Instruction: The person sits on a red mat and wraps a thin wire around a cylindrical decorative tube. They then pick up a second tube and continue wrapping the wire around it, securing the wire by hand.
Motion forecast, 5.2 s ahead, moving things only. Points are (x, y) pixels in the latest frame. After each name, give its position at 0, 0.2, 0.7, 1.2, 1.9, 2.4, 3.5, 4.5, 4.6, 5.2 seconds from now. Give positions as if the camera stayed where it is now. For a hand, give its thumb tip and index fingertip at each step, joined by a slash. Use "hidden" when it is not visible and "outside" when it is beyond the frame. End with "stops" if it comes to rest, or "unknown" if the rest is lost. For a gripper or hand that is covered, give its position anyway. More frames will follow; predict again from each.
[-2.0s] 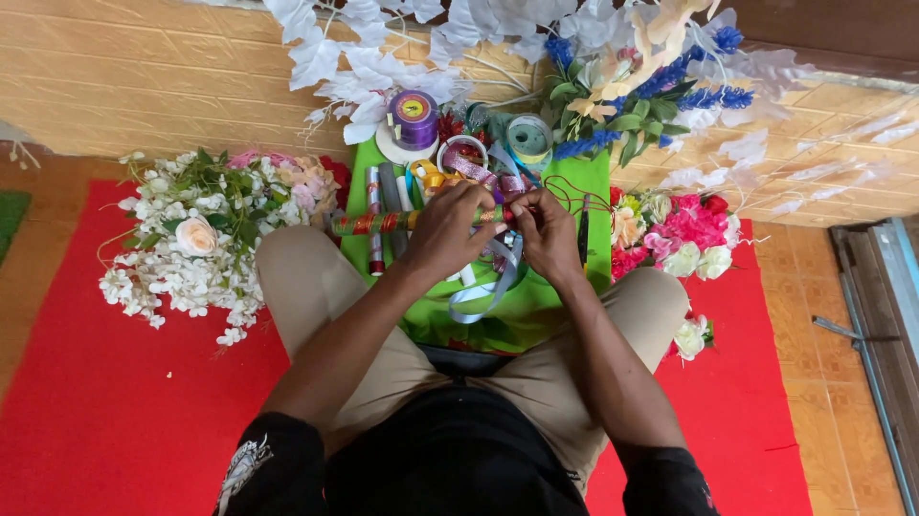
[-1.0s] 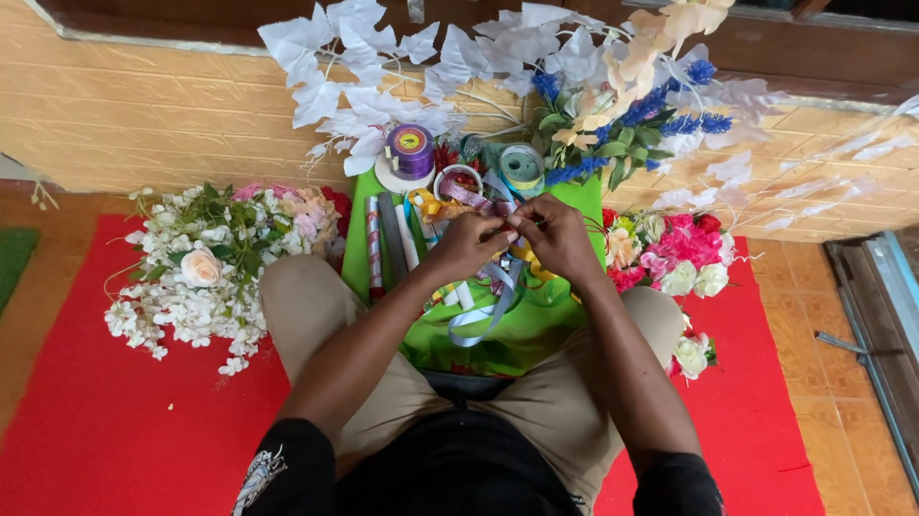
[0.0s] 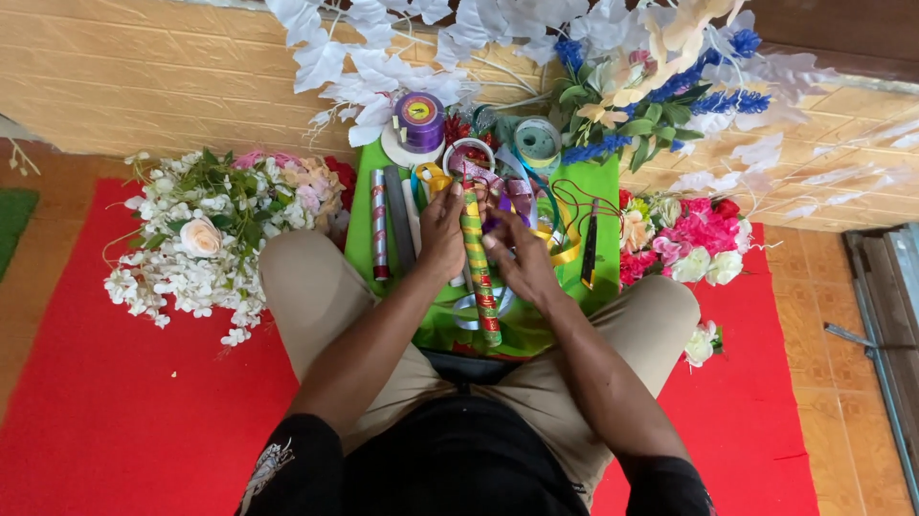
tube wrapped in green, yellow and red ribbon: (480, 264) (481, 263) (486, 268) (487, 268) (486, 270) (484, 271) (491, 273) (507, 232) (506, 232) (489, 199)
thin dark red wire: (477, 178) (476, 176) (483, 183) (486, 184) (489, 185) (489, 187) (513, 193) (514, 189) (514, 190) (495, 188)
left hand: (461, 186)/(469, 183) (461, 187)/(468, 183) (468, 194)/(478, 186) (475, 193)/(485, 181) (480, 193)/(491, 181) (482, 196)/(490, 184) (490, 203)/(505, 196) (501, 186)/(510, 159) (501, 189)/(508, 161) (473, 170)/(482, 146)
right hand: (489, 241)/(492, 211) (472, 253)/(494, 201) (476, 255)/(491, 190) (475, 253)/(487, 185) (476, 255)/(492, 187) (475, 257)/(491, 191) (528, 201)/(524, 209) (521, 209)/(510, 203) (522, 210)/(509, 203) (505, 222)/(495, 219)

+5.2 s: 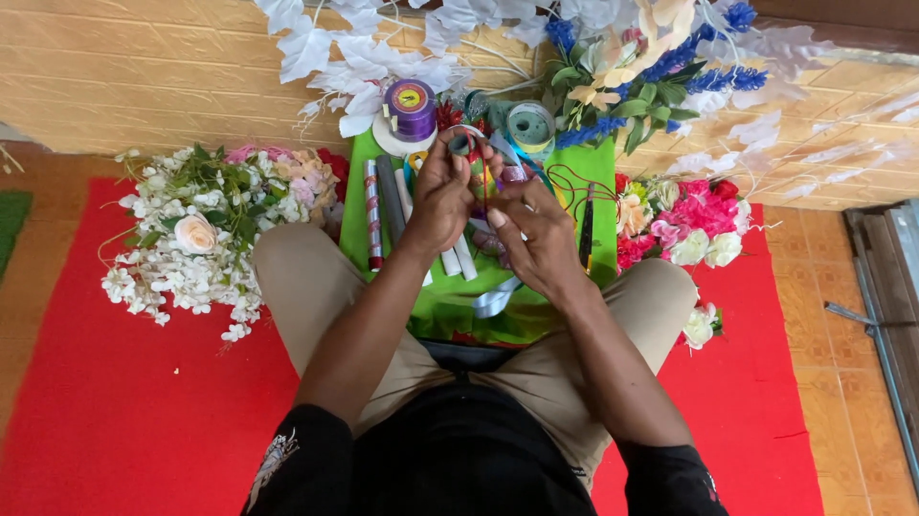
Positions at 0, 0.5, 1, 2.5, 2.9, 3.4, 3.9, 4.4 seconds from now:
tube wrapped in green, yellow and red ribbon: (480, 186) (466, 178) (476, 190) (515, 250) (518, 253) (516, 252) (514, 260) (518, 267)
thin dark red wire: (484, 175) (474, 152) (463, 157) (470, 183) (468, 182) (468, 183) (466, 190) (464, 194)
left hand: (462, 157)/(471, 133) (439, 152)/(452, 114) (437, 155)/(455, 126) (475, 196)/(475, 173) (461, 187)/(458, 184) (458, 186)/(461, 193) (468, 195)/(465, 190) (462, 203)/(476, 186)
right hand: (496, 209)/(485, 206) (502, 197)/(499, 183) (486, 218)/(500, 142) (498, 250)/(477, 184) (504, 249)/(486, 179) (498, 250)/(492, 179) (496, 254)/(493, 180) (496, 253)/(486, 178)

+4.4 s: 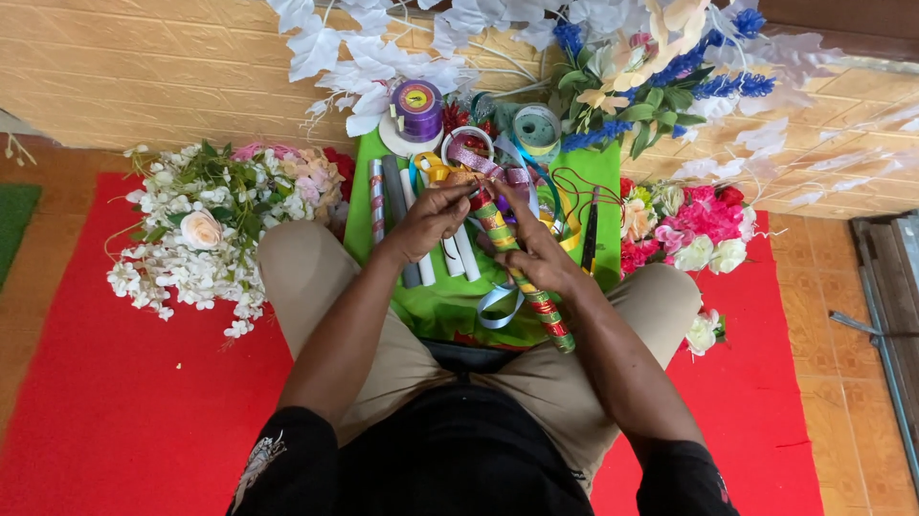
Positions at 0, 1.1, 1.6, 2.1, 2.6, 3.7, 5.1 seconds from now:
tube wrapped in green, yellow and red ribbon: (524, 268) (526, 240) (527, 244) (526, 248) (520, 261) stops
left hand: (469, 202)/(483, 186) (460, 196)/(467, 201) (464, 196)/(465, 209) (462, 200)/(470, 196) (477, 203)/(483, 197) stops
right hand: (502, 254)/(494, 178) (506, 236)/(506, 203) (502, 236)/(505, 211) (502, 236)/(502, 216) (499, 250)/(494, 190) (499, 249)/(493, 200) (501, 244)/(494, 197)

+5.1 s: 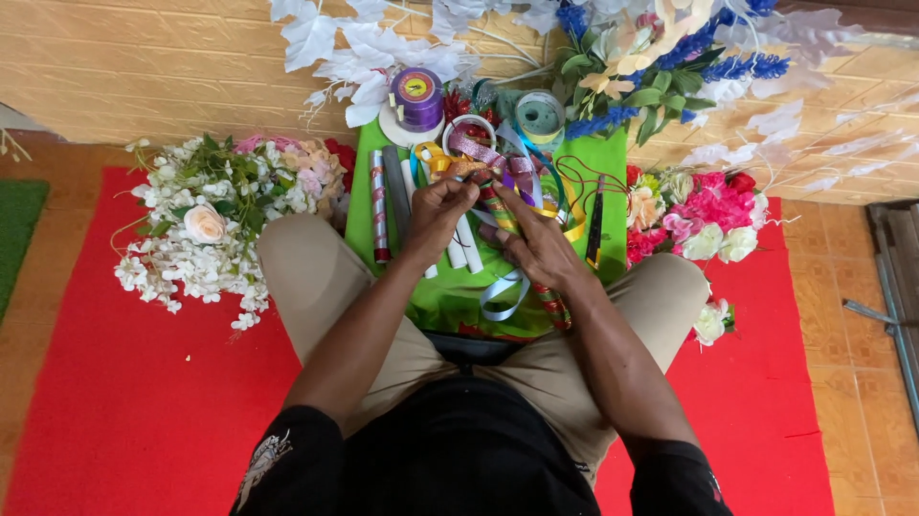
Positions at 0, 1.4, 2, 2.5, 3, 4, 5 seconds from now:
right hand: (503, 234)/(495, 187) (504, 240)/(502, 199) (488, 252)/(498, 180) (493, 241)/(496, 190) (499, 237)/(500, 189) (506, 230)/(502, 186) (510, 223)/(509, 176)

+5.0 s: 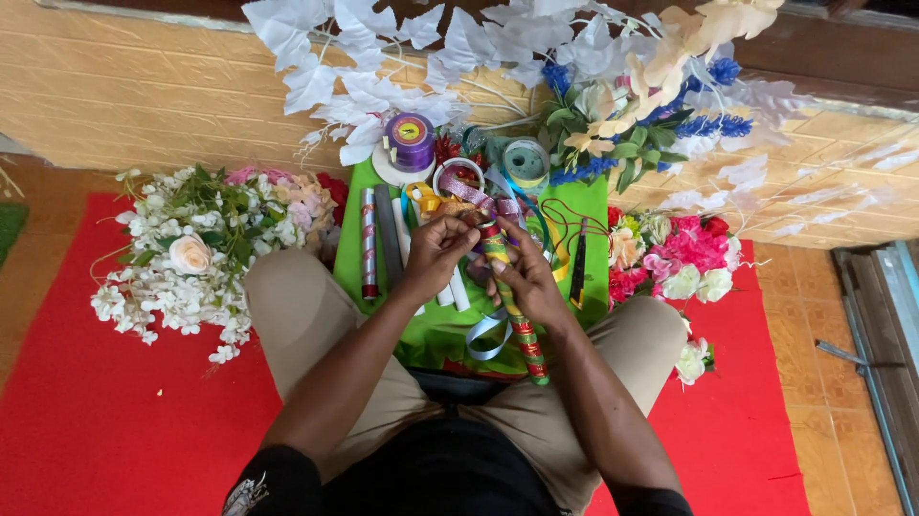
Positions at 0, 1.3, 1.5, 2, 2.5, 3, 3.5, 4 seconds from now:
tube wrapped in green, yellow and red ribbon: (515, 301) (496, 244) (494, 238) (489, 234) (486, 237) (500, 252) (506, 270) (514, 274)
thin dark red wire: (474, 224) (430, 208) (428, 210) (421, 224) (428, 230) (437, 235) (458, 228) (457, 233)
left hand: (480, 231)/(474, 232) (420, 184)/(422, 181) (413, 188)/(415, 186) (401, 202)/(402, 201) (412, 207)/(409, 203) (435, 216)/(432, 212) (459, 233)/(462, 225) (455, 236)/(461, 228)
right hand: (496, 264)/(496, 220) (591, 220)/(554, 206) (583, 222)/(541, 211) (598, 220)/(557, 211) (577, 226)/(561, 216) (489, 258)/(498, 229) (487, 267)/(474, 218) (483, 263)/(478, 216)

